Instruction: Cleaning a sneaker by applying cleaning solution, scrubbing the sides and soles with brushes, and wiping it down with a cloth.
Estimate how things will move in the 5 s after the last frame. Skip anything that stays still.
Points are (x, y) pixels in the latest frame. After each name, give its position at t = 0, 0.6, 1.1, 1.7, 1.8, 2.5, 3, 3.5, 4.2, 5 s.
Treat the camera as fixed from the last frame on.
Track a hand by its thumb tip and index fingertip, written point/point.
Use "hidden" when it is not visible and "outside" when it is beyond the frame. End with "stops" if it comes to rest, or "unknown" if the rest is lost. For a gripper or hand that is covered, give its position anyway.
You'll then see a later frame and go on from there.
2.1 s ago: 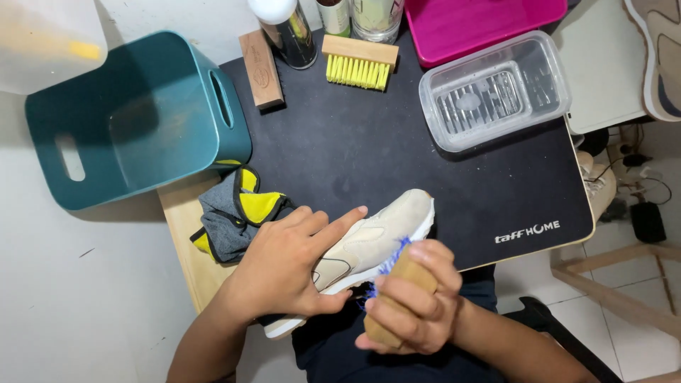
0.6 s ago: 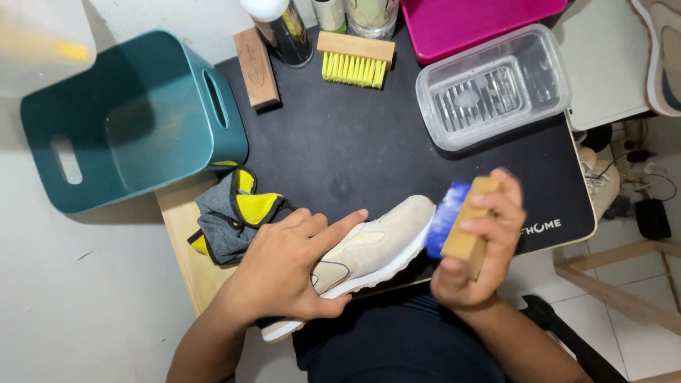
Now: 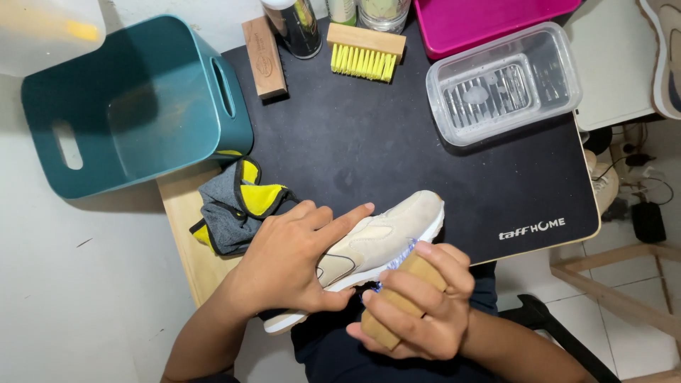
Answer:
wooden brush with blue bristles: (402, 294) (441, 243) (468, 200) (452, 226) (396, 286) (463, 202) (463, 220) (387, 290) (456, 238) (402, 272)
right hand: (358, 325)/(376, 292) (378, 262)/(398, 246) (410, 224)/(430, 207) (405, 247)/(417, 223) (359, 318)/(373, 283) (441, 202)/(444, 188) (416, 246)/(427, 219) (344, 312)/(360, 288) (383, 275)/(416, 249) (346, 291)/(369, 271)

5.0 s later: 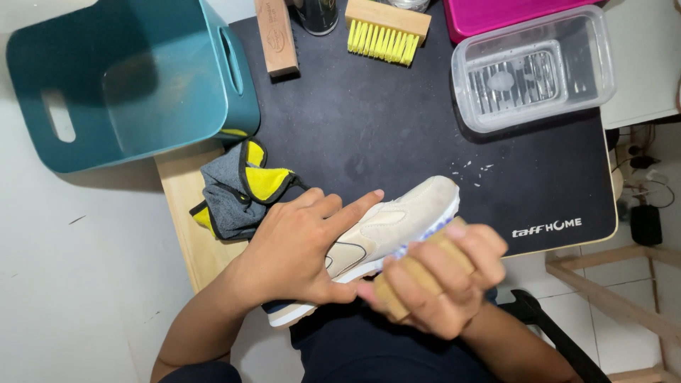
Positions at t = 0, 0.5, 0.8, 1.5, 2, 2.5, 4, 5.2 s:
beige sneaker with white sole: (363, 240) (361, 240) (364, 242) (365, 248) (364, 268) (364, 268) (377, 254) (362, 248)
wooden brush with blue bristles: (421, 268) (468, 225) (423, 280) (586, 204) (539, 201) (556, 191) stops
grey and yellow cloth: (243, 189) (243, 189) (243, 189) (243, 189) (238, 213) outside (490, 244) (444, 327)
left hand: (369, 283)/(379, 194) (361, 284)/(379, 195) (364, 287)/(384, 199) (372, 277)/(347, 188) (213, 220)/(212, 210) outside (392, 305)/(339, 233) (372, 290)/(336, 223)
right hand: (363, 286)/(387, 266) (411, 251)/(438, 229) (388, 322)/(405, 281) (565, 206)/(590, 189) (541, 224)/(580, 200) outside (499, 258)/(486, 210) (470, 331)/(438, 298)

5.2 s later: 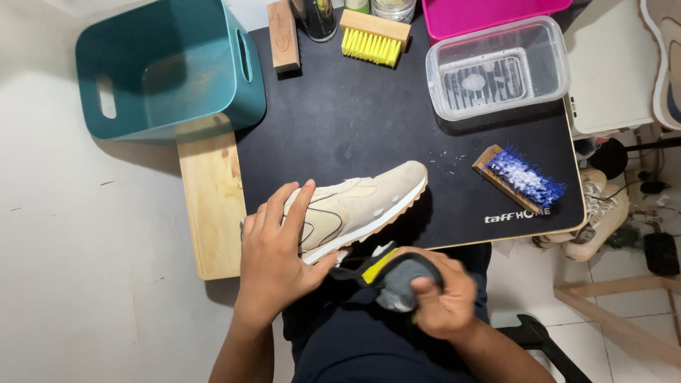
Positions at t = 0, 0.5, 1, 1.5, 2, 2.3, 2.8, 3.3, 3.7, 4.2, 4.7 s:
grey and yellow cloth: (398, 279) (409, 198) (387, 238) (439, 233) (411, 218) (411, 222) (428, 217) (416, 212) (410, 226) (402, 232) (398, 231)
left hand: (343, 251)/(313, 186) (343, 251)/(312, 186) (316, 255)/(312, 188) (340, 249)/(314, 184) stops
right hand: (418, 279)/(398, 259) (404, 203)/(404, 199) (320, 274)/(326, 261) (480, 222)/(461, 205) (420, 213)/(416, 207) (414, 217)/(418, 203) (440, 201)/(441, 177) (423, 218)/(416, 207) (422, 225)/(420, 216) (412, 227)/(408, 225) (410, 231)/(401, 222)

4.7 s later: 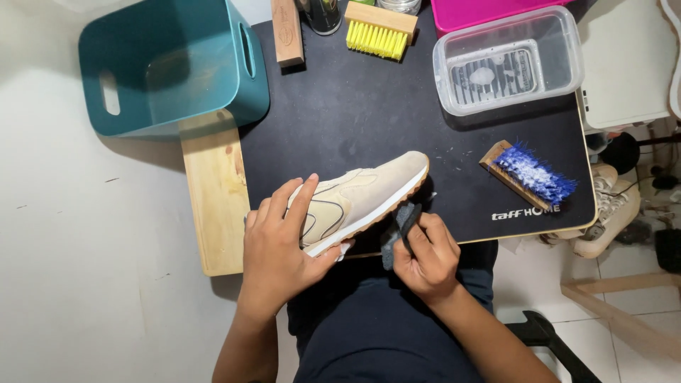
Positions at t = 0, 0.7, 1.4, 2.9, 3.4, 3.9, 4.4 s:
grey and yellow cloth: (401, 229) (402, 233) (402, 234) (388, 240) (371, 246) (369, 257) (341, 252)
right hand: (414, 228)/(404, 220) (412, 232)/(410, 236) (411, 237)/(407, 221) (378, 254)/(388, 243) (369, 259)/(372, 254) (363, 271)/(375, 260) (341, 266)/(336, 251)

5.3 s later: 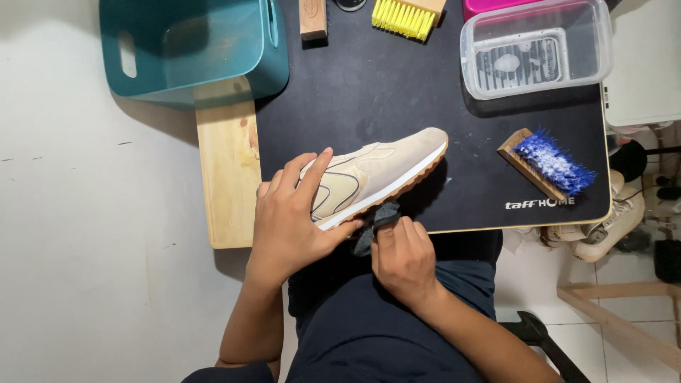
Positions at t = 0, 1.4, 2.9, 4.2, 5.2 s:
beige sneaker with white sole: (352, 181) (353, 188) (350, 195) (353, 178) (356, 178)
grey and yellow cloth: (378, 223) (399, 215) (404, 217) (399, 221) (430, 186)
left hand: (357, 227)/(331, 152) (357, 232)/(333, 157) (354, 240)/(330, 165) (359, 212)/(335, 152) (362, 211)/(335, 150)
right hand: (378, 230)/(379, 214) (395, 226)/(408, 214) (411, 233)/(420, 202) (387, 233)/(396, 248) (459, 175)/(451, 165)

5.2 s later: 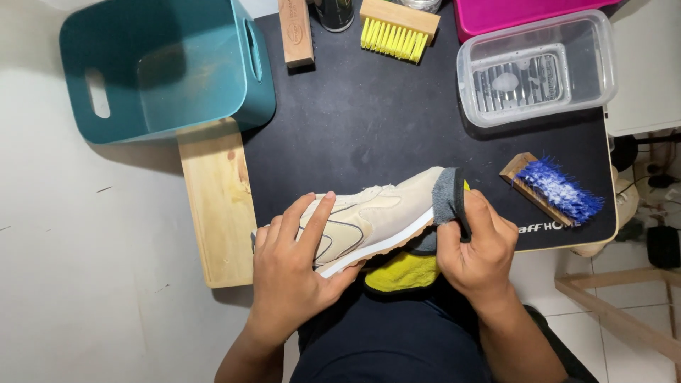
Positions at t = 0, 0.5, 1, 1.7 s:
beige sneaker with white sole: (356, 224) (354, 229) (351, 233) (345, 241)
grey and yellow cloth: (434, 229) (396, 252) (350, 288) (410, 313)
left hand: (364, 258)/(332, 198) (359, 265)/(332, 202) (326, 268)/(326, 205) (363, 277)/(308, 233)
right hand: (465, 216)/(456, 207) (381, 271)/(389, 255) (341, 322)/(343, 292) (427, 339)/(423, 314)

